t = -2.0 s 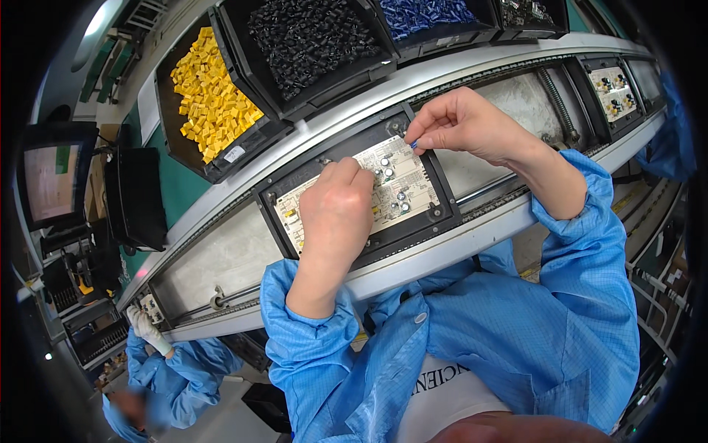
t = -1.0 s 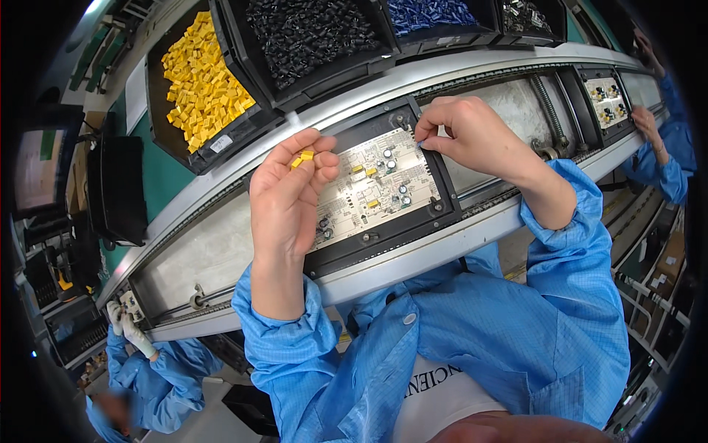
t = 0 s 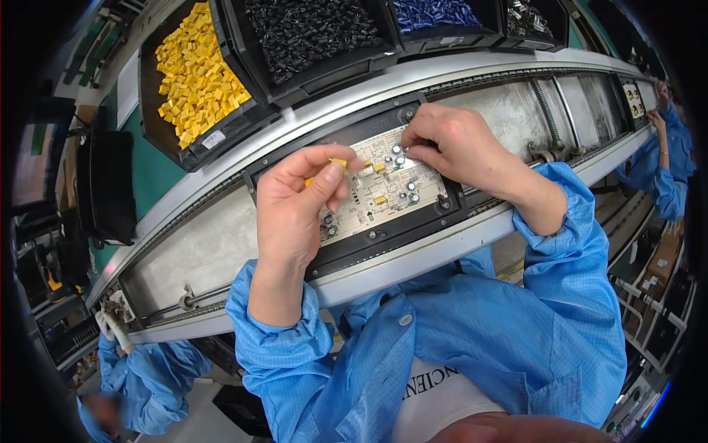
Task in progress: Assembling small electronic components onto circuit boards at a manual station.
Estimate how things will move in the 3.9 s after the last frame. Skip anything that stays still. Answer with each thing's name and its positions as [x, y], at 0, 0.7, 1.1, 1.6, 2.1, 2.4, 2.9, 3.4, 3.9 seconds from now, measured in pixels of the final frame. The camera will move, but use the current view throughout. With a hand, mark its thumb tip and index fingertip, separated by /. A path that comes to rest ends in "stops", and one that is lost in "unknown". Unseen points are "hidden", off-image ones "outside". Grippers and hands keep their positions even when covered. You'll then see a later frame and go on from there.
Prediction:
small blue component: hidden hidden hidden hidden hidden [403, 122] [435, 145] hidden hidden
yellow box capacitor: [337, 163] [371, 181] hidden hidden hidden [407, 184] stops
yellow box capacitor: hidden hidden hidden hidden hidden [275, 155] [287, 144] [306, 155] [316, 154]
yellow box capacitor: hidden hidden hidden hidden hidden hidden [283, 180] [301, 185] hidden
left hand: [336, 163]/[347, 145] [355, 188]/[364, 171] [386, 201]/[392, 190] [386, 199]/[389, 193] [384, 194]/[386, 187] [250, 148]/[263, 132] [272, 144]/[282, 125] [289, 149]/[310, 136] [308, 161]/[314, 141]
right hand: [414, 151]/[410, 138] [430, 83]/[409, 69] [422, 87]/[400, 76] [426, 81]/[399, 78] [414, 95]/[393, 104] [410, 113]/[396, 120] [440, 146]/[434, 141] [445, 168]/[443, 162] [451, 165]/[450, 160]

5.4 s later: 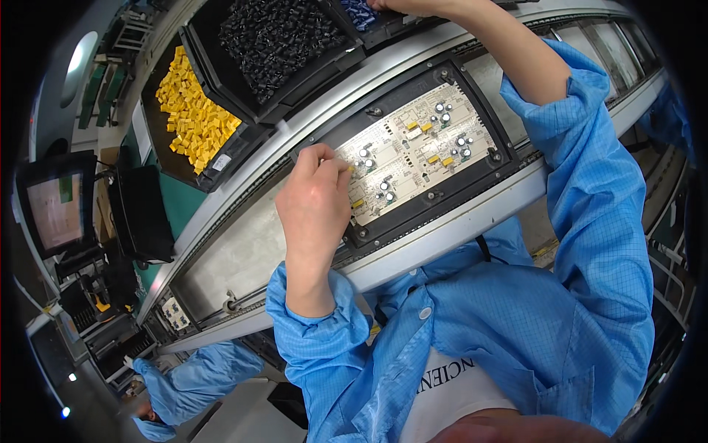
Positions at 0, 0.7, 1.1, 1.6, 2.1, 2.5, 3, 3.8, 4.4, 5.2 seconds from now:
small blue component: hidden [402, 86] [397, 135] [398, 134] hidden hidden hidden hidden hidden hidden
yellow box capacitor: hidden hidden [292, 176] [308, 169] [314, 170] [320, 174] [376, 176] [395, 182] [409, 187] [444, 172]
left hand: [345, 171]/[342, 168] [307, 164]/[302, 142] [309, 174]/[304, 138] [316, 164]/[317, 138] [322, 166]/[323, 142] [328, 170]/[329, 150] [369, 183]/[372, 167] [388, 193]/[400, 174] [386, 196]/[388, 183] [414, 184]/[413, 175]
right hand: [381, 4]/[383, 3] [399, 73]/[384, 76] [399, 129]/[390, 130] [398, 126]/[403, 120] [400, 127]/[413, 120] [400, 125]/[413, 119] [399, 117]/[407, 109] [408, 77]/[394, 89] [415, 107]/[402, 118] [412, 125]/[409, 126]

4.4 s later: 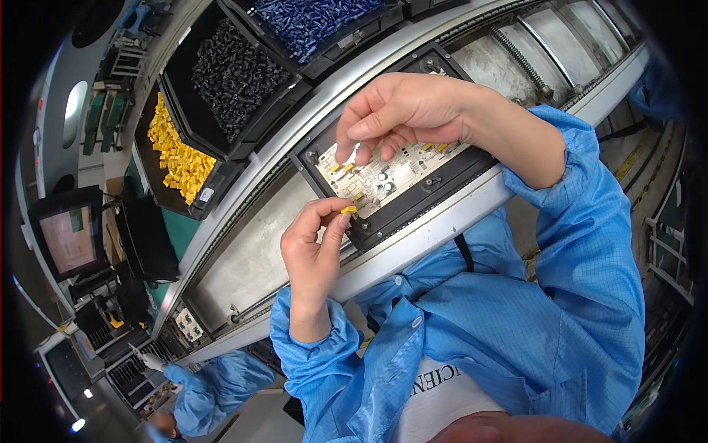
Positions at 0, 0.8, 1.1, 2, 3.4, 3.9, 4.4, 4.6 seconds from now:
black carrier with circuit board: [396, 150] [396, 150] [396, 150] [396, 150] [421, 126] [368, 171] [326, 198] [326, 198]
small blue component: hidden [352, 156] [353, 155] [387, 145] hidden hidden hidden hidden
yellow box capacitor: [348, 209] [379, 194] [382, 189] [283, 256] stops
left hand: [345, 215]/[345, 204] [371, 201]/[367, 193] [372, 196]/[370, 189] [337, 194]/[334, 183] [372, 214]/[378, 190] [311, 237]/[315, 230] [253, 246]/[255, 241] [246, 168]/[244, 158]
right hand: [350, 135]/[343, 145] [350, 151]/[353, 151] [350, 151]/[356, 152] [390, 139]/[390, 141] [431, 142]/[438, 138] [443, 1]/outside outside outside

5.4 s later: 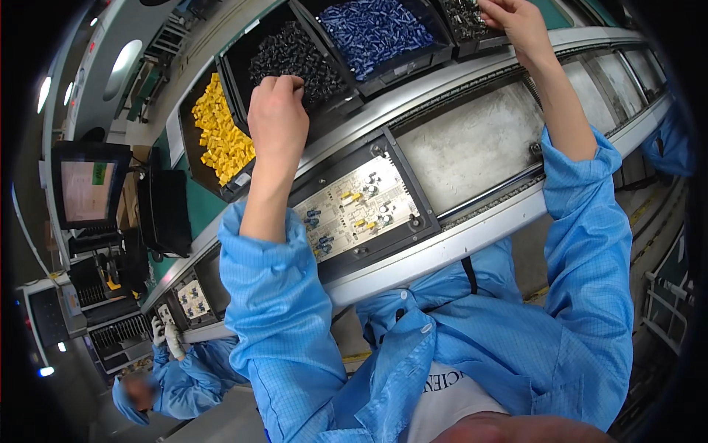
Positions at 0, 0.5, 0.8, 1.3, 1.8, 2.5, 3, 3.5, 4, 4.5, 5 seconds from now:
black cylindrical capacitor: [300, 89] [363, 183] [370, 172] [374, 173] stops
black cylindrical capacitor: hidden hidden hidden hidden hidden hidden hidden hidden [278, 91] [411, 166] hidden
small dark metal component: hidden [433, 57] [424, 84] [422, 108] [412, 121] [409, 128] hidden hidden hidden hidden hidden
left hand: [298, 93]/[299, 86] [351, 194]/[355, 183] [357, 181]/[360, 175] [360, 179]/[367, 166] [329, 133]/[334, 116] [300, 101]/[302, 98] [291, 105]/[296, 102] [286, 96]/[283, 93] [261, 102]/[269, 98] [386, 185]/[394, 174] [401, 192]/[403, 189]
right hand: [482, 1]/[482, 3] [442, 49]/[437, 52] [427, 77]/[422, 81] [423, 101]/[415, 104] [415, 122]/[409, 117] [414, 131]/[415, 130] [427, 150]/[432, 148] [435, 150]/[442, 150] [440, 146]/[447, 146] [435, 146]/[450, 149] [462, 130]/[445, 118]

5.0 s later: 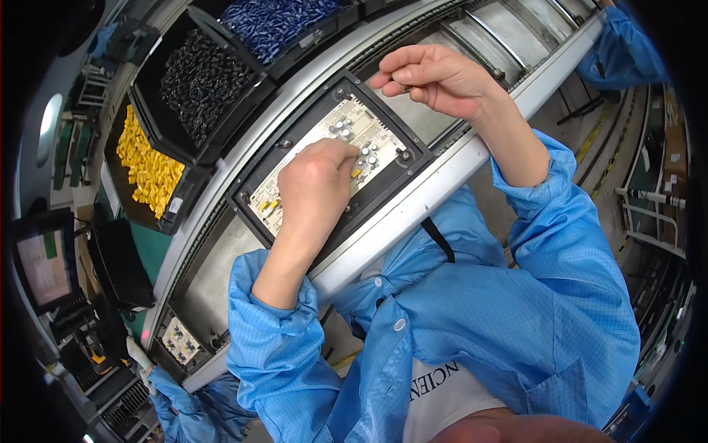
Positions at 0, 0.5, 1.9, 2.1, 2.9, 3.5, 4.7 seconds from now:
black cylindrical capacitor: hidden hidden [300, 186] [301, 184] [284, 179] [284, 166] [306, 154]
small dark metal component: [392, 79] [396, 77] [409, 108] [413, 105] hidden hidden hidden
left hand: [352, 159]/[354, 154] [353, 153]/[366, 141] [296, 187]/[294, 164] [302, 188]/[302, 174] [285, 181]/[283, 179] [282, 170]/[281, 165] [302, 163]/[300, 160]
right hand: [402, 72]/[380, 67] [404, 70]/[375, 64] [423, 110]/[410, 101] [424, 108]/[413, 100] [403, 45]/[413, 47] outside outside

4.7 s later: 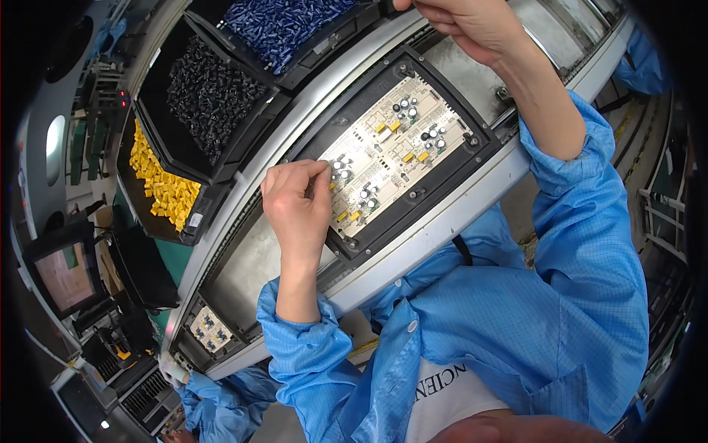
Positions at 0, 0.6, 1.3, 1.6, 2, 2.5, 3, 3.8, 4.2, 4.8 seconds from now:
small dark metal component: hidden [376, 23] [369, 62] [363, 133] [372, 137] hidden hidden hidden hidden hidden
small dark metal component: hidden hidden hidden hidden hidden hidden hidden [420, 98] [439, 98] [451, 127]
left hand: [326, 172]/[324, 169] [328, 172]/[330, 168] [239, 121]/[234, 113] [228, 134]/[223, 125] [281, 183]/[279, 174] [299, 185]/[295, 178] [310, 189]/[307, 181] [359, 187]/[364, 185] [364, 181]/[366, 169] [368, 179]/[367, 170]
right hand: outside [383, 18]/[368, 19] [373, 60]/[369, 60] [370, 131]/[365, 125] [384, 132]/[374, 129] [392, 121]/[383, 118] [377, 100]/[389, 96] [429, 92]/[406, 87] [450, 95]/[424, 93] [456, 128]/[438, 125]

